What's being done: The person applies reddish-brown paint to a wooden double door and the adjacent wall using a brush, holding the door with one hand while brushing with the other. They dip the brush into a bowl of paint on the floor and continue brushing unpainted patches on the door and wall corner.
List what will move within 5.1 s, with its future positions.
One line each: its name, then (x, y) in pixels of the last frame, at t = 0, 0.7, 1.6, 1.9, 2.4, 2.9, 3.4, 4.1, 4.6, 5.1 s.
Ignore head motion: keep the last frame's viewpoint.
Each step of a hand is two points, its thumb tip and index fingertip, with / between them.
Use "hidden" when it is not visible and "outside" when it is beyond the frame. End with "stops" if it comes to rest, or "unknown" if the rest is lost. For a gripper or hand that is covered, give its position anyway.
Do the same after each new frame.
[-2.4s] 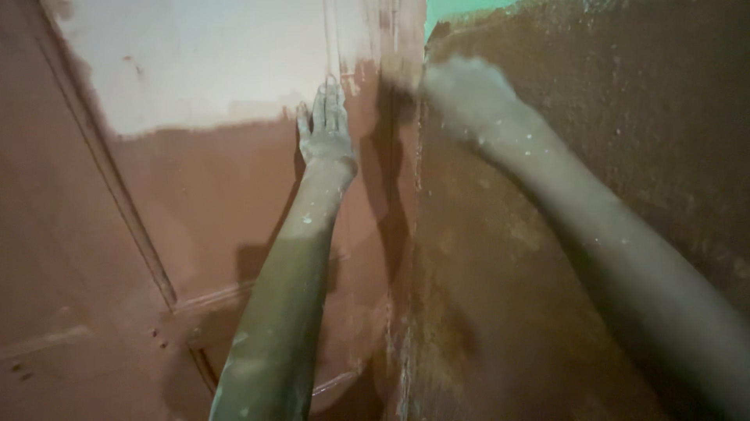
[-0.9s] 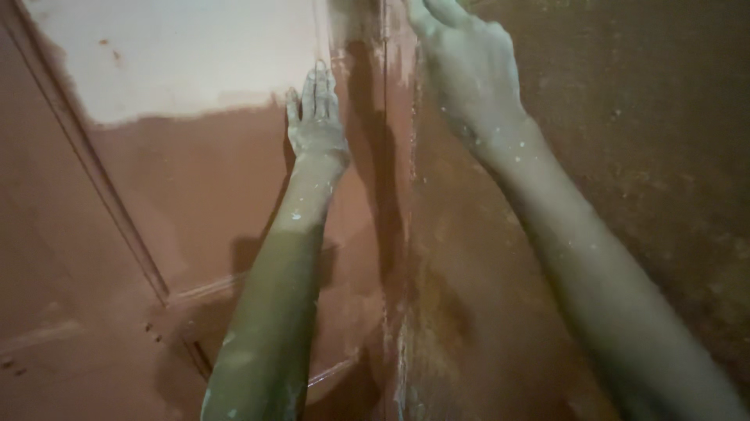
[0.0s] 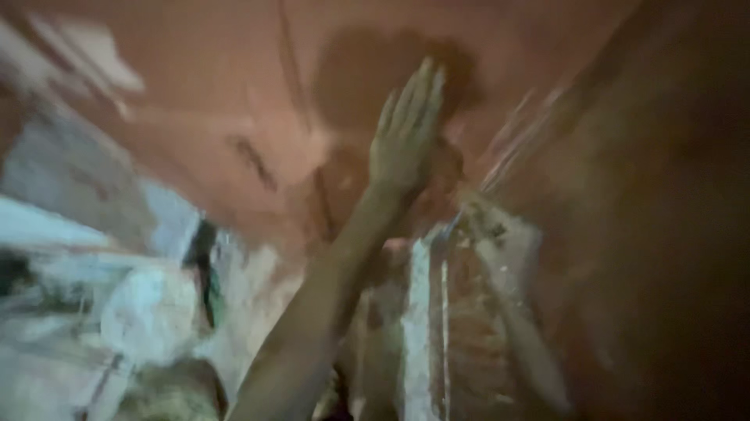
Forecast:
wooden-handled paintbrush: (469, 201) (356, 289) (348, 280) (352, 282) (352, 275) (356, 275) (345, 281) (353, 275) (354, 273) (346, 275)
left hand: (428, 133)/(434, 85) (353, 310)/(341, 292) (349, 300)/(343, 276) (350, 300)/(343, 277) (348, 301)/(341, 275) (345, 293)/(338, 271) (347, 296)/(334, 273) (340, 295)/(331, 271) (337, 297)/(328, 272) (333, 301)/(329, 276)
right hand: (469, 224)/(476, 203) (362, 297)/(362, 291) (346, 281)/(345, 277) (351, 282)/(351, 276) (347, 271)/(349, 271) (352, 274)/(354, 270) (341, 281)/(341, 277) (348, 276)/(351, 271) (353, 274)/(352, 268) (343, 273)/(342, 269)

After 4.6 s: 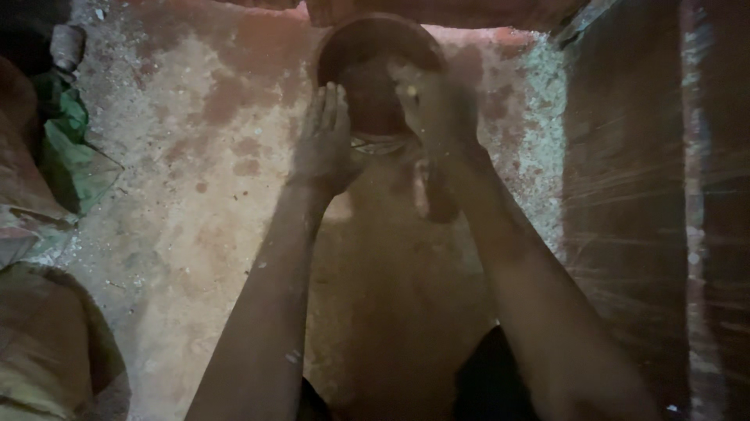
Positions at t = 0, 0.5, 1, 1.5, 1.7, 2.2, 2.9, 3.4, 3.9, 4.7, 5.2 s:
wooden-handled paintbrush: (403, 89) (384, 90) (395, 91) (439, 56) (464, 27) (449, 54) (418, 79) (384, 87) (445, 33) (453, 87) hidden
left hand: (358, 152)/(337, 88) (348, 160)/(341, 98) (349, 163)/(344, 99) (342, 158)/(336, 90) (342, 139)/(330, 76) (349, 144)/(336, 78) (354, 155)/(340, 88) (355, 150)/(338, 82) (362, 131)/(332, 42) (342, 153)/(337, 77) outside
right hand: (400, 90)/(397, 76) (376, 85)/(374, 75) (385, 88)/(393, 81) (444, 26)/(443, 32) outside (521, 19)/(518, 42) (407, 77)/(414, 56) (378, 92)/(383, 84) (490, 10)/(485, 9) (512, 115)/(503, 109) outside

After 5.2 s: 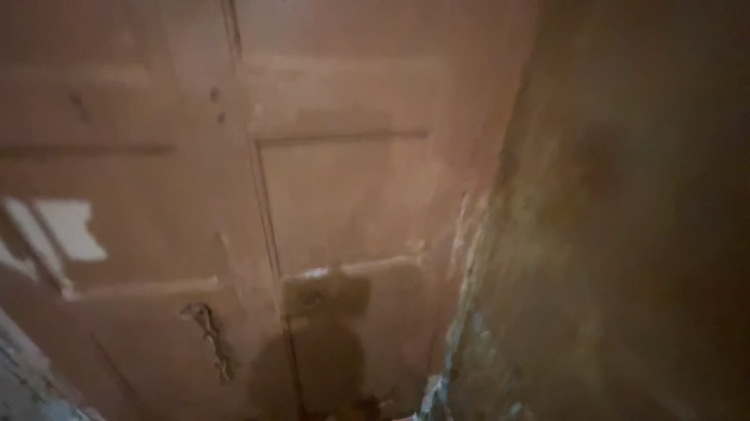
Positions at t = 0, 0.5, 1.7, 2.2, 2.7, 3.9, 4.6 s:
wooden-handled paintbrush: (411, 372) (489, 171) outside outside outside outside outside
left hand: outside/(301, 394) (279, 329)/(285, 271) outside outside outside outside outside
right hand: (434, 380)/(426, 378) (559, 237)/(539, 232) outside outside outside outside outside

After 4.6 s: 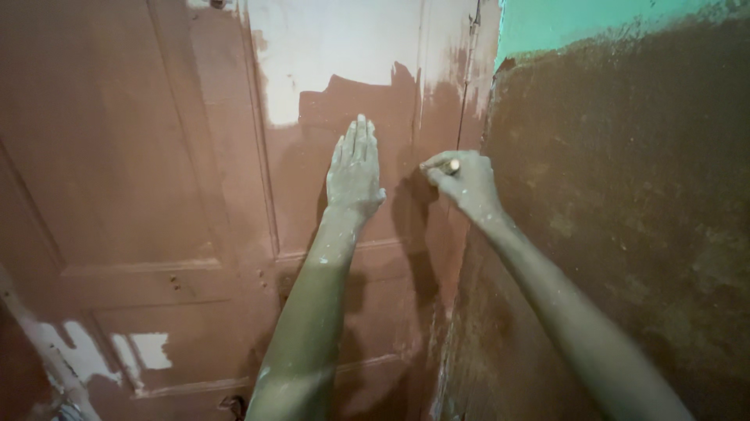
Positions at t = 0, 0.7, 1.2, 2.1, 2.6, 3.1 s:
wooden-handled paintbrush: (438, 168) (448, 100) (455, 83) (395, 99) (405, 104) (383, 113)
left hand: (379, 188)/(368, 126) (384, 189)/(371, 123) (404, 180)/(392, 112) (356, 182)/(347, 118) (351, 179)/(348, 118) (349, 185)/(346, 123)
right hand: (433, 174)/(427, 166) (445, 102)/(441, 91) (446, 79)/(441, 80) (395, 113)/(371, 107) (422, 128)/(394, 122) (398, 126)/(370, 119)

